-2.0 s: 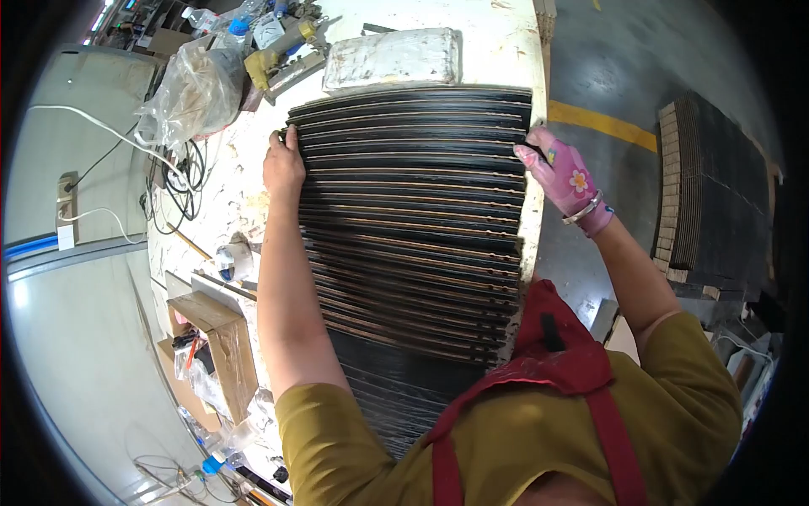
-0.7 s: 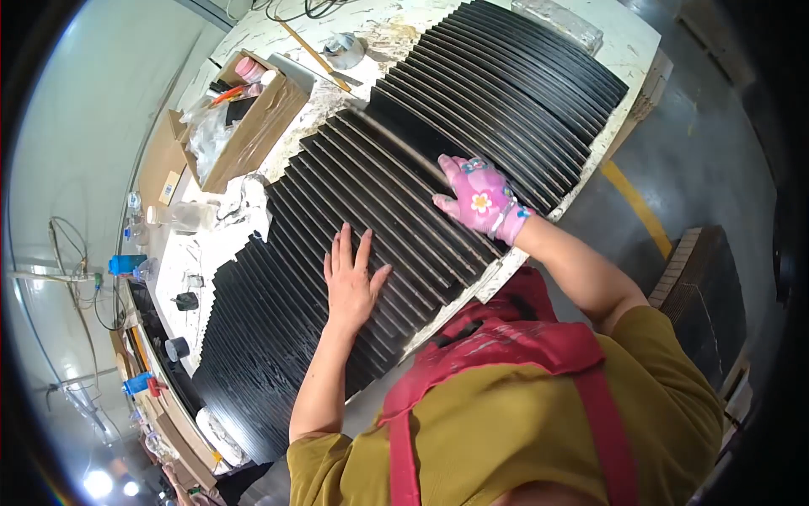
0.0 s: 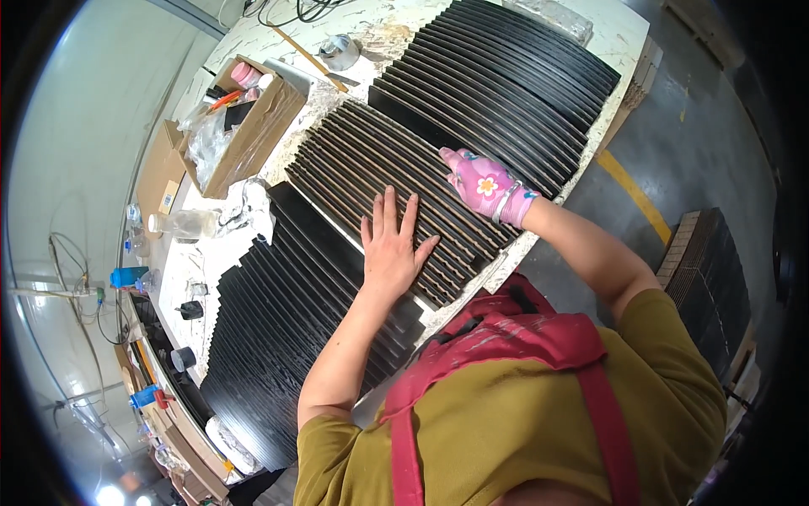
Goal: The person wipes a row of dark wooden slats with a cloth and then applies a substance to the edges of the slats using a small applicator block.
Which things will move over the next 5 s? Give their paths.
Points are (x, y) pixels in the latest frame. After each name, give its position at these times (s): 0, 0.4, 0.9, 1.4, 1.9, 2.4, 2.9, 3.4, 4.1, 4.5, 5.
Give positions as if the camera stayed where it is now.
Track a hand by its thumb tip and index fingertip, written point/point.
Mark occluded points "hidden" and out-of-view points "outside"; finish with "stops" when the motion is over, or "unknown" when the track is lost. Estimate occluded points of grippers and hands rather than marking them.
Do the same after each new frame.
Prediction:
white cloth: (247, 210) (247, 210) (247, 210) (247, 210) (247, 210) (247, 210) (248, 212) (252, 183) (489, 163) stops
row of dark wooden slats: (394, 202) (394, 196) (420, 200) (449, 199) (441, 199) (390, 258) (280, 351) (280, 351) (356, 273) (326, 309) (332, 292)
left hand: (433, 239)/(412, 196) (433, 230)/(419, 183) (338, 129)/(321, 118) (362, 116)/(346, 88) (383, 113)/(361, 83) (384, 225)/(363, 191) (276, 237)/(256, 218) (245, 194)/(235, 182) (284, 194)/(276, 173) (282, 198)/(279, 191) (283, 185)/(276, 174)
right hand: (452, 175)/(446, 155) (474, 174)/(472, 145) (447, 302)/(438, 244) (444, 280)/(442, 222) (468, 239)/(484, 185) (474, 246)/(473, 201) (413, 332)/(401, 304) (410, 344)/(405, 315) (414, 339)/(417, 295) (395, 357)/(404, 319) (396, 341)/(394, 307)

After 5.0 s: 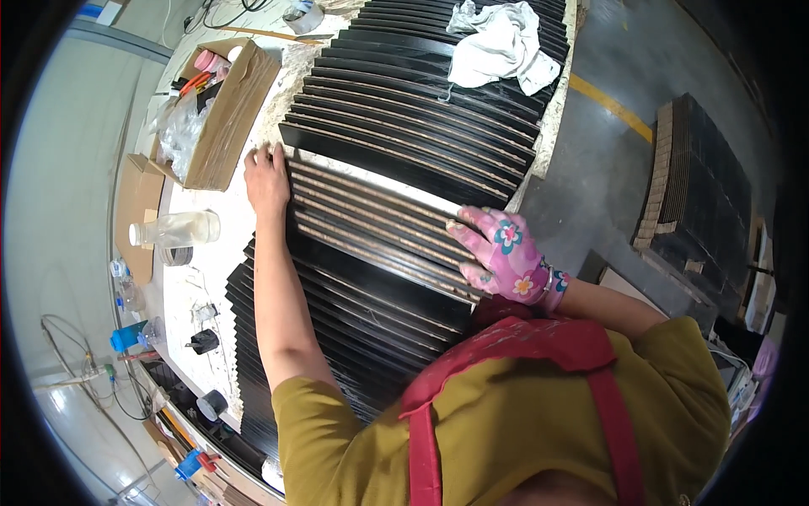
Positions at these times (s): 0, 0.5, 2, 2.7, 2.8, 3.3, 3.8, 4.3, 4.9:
row of dark wooden slats: (379, 221) (393, 196) (394, 204) (354, 286) (346, 292) (340, 296) (354, 288) (355, 296) (364, 273)
left hand: (280, 148)/(269, 143) (293, 115)/(285, 113) (242, 197)/(214, 184) (304, 292)/(271, 282) (318, 302)/(282, 285) (283, 306)/(253, 290) (254, 230)/(253, 234) (251, 260)/(242, 247) (258, 202)/(249, 191)
right hand: (465, 267)/(454, 223) (489, 268)/(508, 210) (492, 254)/(494, 195) (470, 267)/(446, 233) (472, 265)/(449, 232) (477, 340)/(455, 328) (438, 390)/(433, 381) (426, 405)/(424, 398) (457, 335)/(469, 313)

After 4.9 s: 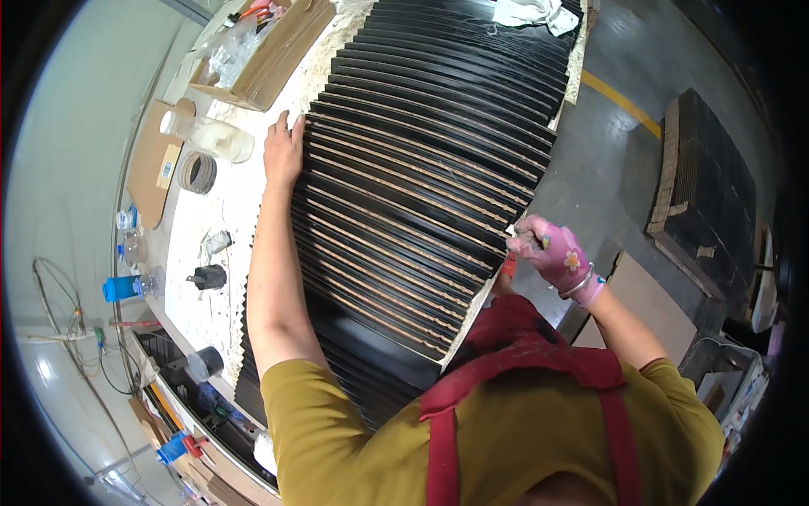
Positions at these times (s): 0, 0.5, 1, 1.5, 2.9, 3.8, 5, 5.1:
row of dark wooden slats: (411, 177) (416, 177) (374, 237) (350, 275) (330, 375) (339, 365) (335, 395) (340, 383)
left hand: (299, 118)/(288, 114) (313, 108)/(292, 105) (252, 399)/(234, 405) (308, 385)/(281, 385) (240, 361)/(225, 349) (248, 340)/(246, 334) (246, 336)/(226, 319) (237, 347)/(222, 333)
right hand: (511, 243)/(517, 227) (517, 234)/(520, 230) (406, 339)/(371, 310) (401, 328)/(367, 301) (391, 467)/(356, 470) (377, 451)/(348, 449) (377, 467)/(339, 467) (375, 468)/(344, 461)

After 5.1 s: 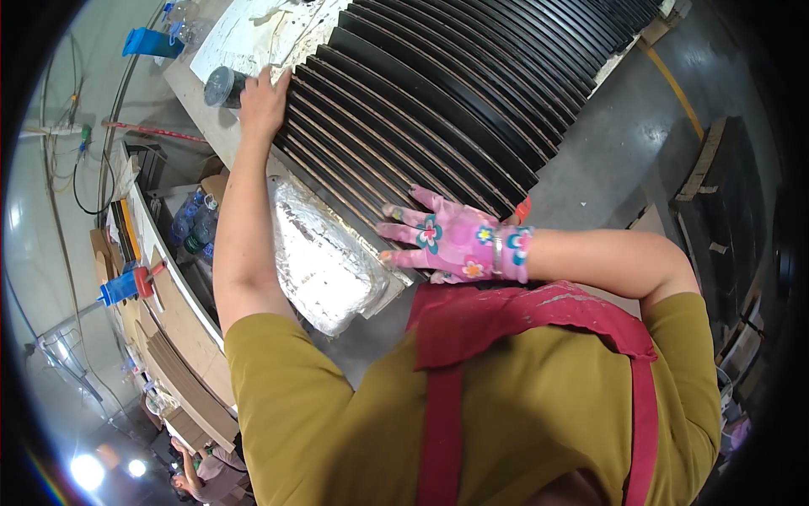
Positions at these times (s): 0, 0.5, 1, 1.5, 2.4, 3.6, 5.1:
row of dark wooden slats: (449, 101) (444, 103) (447, 90) (444, 89) (443, 104) (476, 45) (483, 40)
left hand: (291, 74)/(271, 67) (301, 59)/(289, 50) (374, 16)/(347, 5) (363, 16)/(335, 3) (363, 8)/(339, 1) outside outside
right hand: (431, 279)/(388, 256) (450, 278)/(407, 220) (489, 172)/(494, 103) (515, 168)/(514, 112) (546, 175)/(555, 147) (583, 101)/(585, 107) (627, 13)/(624, 9)

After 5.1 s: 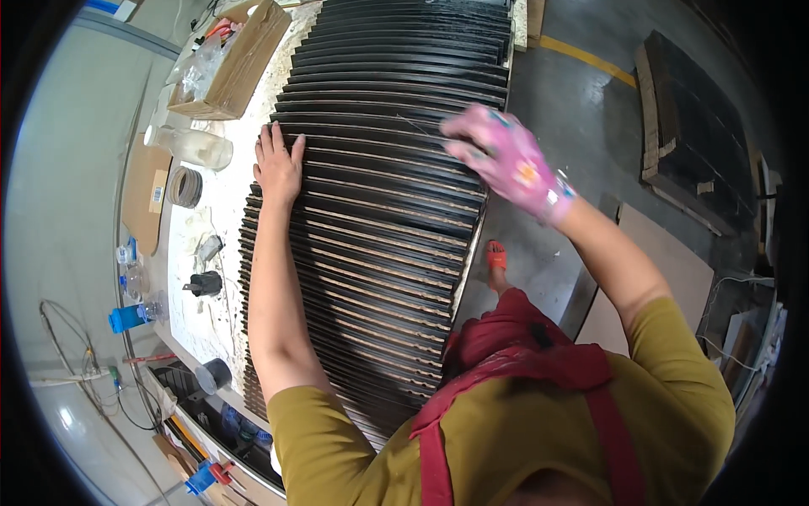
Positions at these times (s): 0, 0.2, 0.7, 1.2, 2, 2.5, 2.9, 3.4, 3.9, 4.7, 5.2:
white cloth: hidden hidden outside outside outside outside outside outside (304, 108) (230, 271) (244, 343)
row of dark wooden slats: (379, 190) (389, 210) stops
left hand: (301, 139)/(276, 123) (363, 166)/(331, 141) (363, 161)/(316, 140) (456, 393)/(418, 383) (440, 406)/(409, 390) (331, 352)/(316, 346) (358, 309)/(350, 299) (327, 235)/(305, 216) (380, 120)/(335, 125) (433, 354)/(390, 344) (428, 367)/(377, 366)
right hand: (455, 159)/(453, 144) (414, 123)/(405, 112) (571, 112)/(565, 99) (349, 295)/(310, 278) (270, 336)/(248, 323) (325, 155)/(341, 153) outside outside (325, 145)/(320, 145) (234, 272)/(240, 264) (258, 325)/(249, 334)

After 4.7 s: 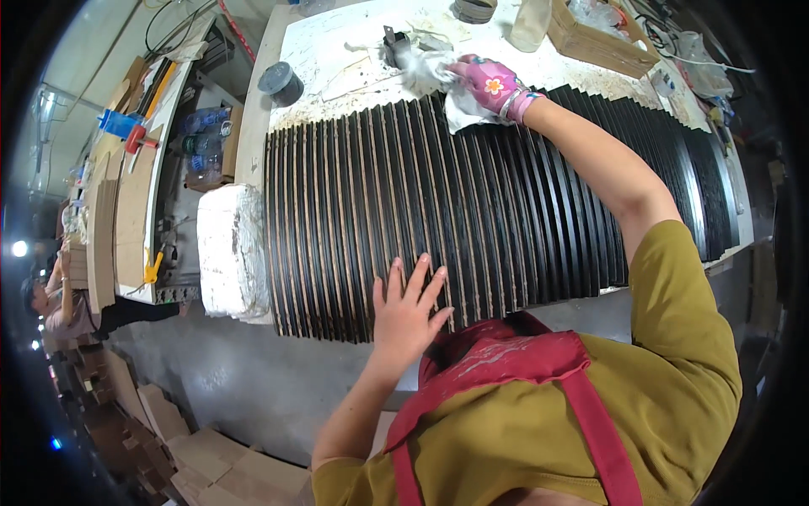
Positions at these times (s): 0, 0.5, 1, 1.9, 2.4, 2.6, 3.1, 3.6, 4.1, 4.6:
white cloth: (442, 83) (365, 119) (296, 107) (311, 210) (440, 81) (447, 212) (501, 253) (521, 275) (583, 294) (576, 74)
left hand: (444, 313)/(441, 272) (435, 317)/(415, 271) (379, 341)/(336, 311) (350, 357)/(291, 346) (428, 346)/(416, 306) (482, 337)/(462, 295) (511, 317)/(515, 289) (533, 322)/(536, 304) (534, 322)/(537, 303) (553, 319)/(565, 287)
right hand: (440, 87)/(441, 90) (390, 128)/(368, 119) (313, 120)/(311, 113) (346, 194)/(329, 193) (466, 90)/(454, 78) (491, 236)/(477, 234) (503, 194)/(493, 191) (548, 283)/(527, 276) (599, 280)/(584, 276) (584, 89)/(581, 94)

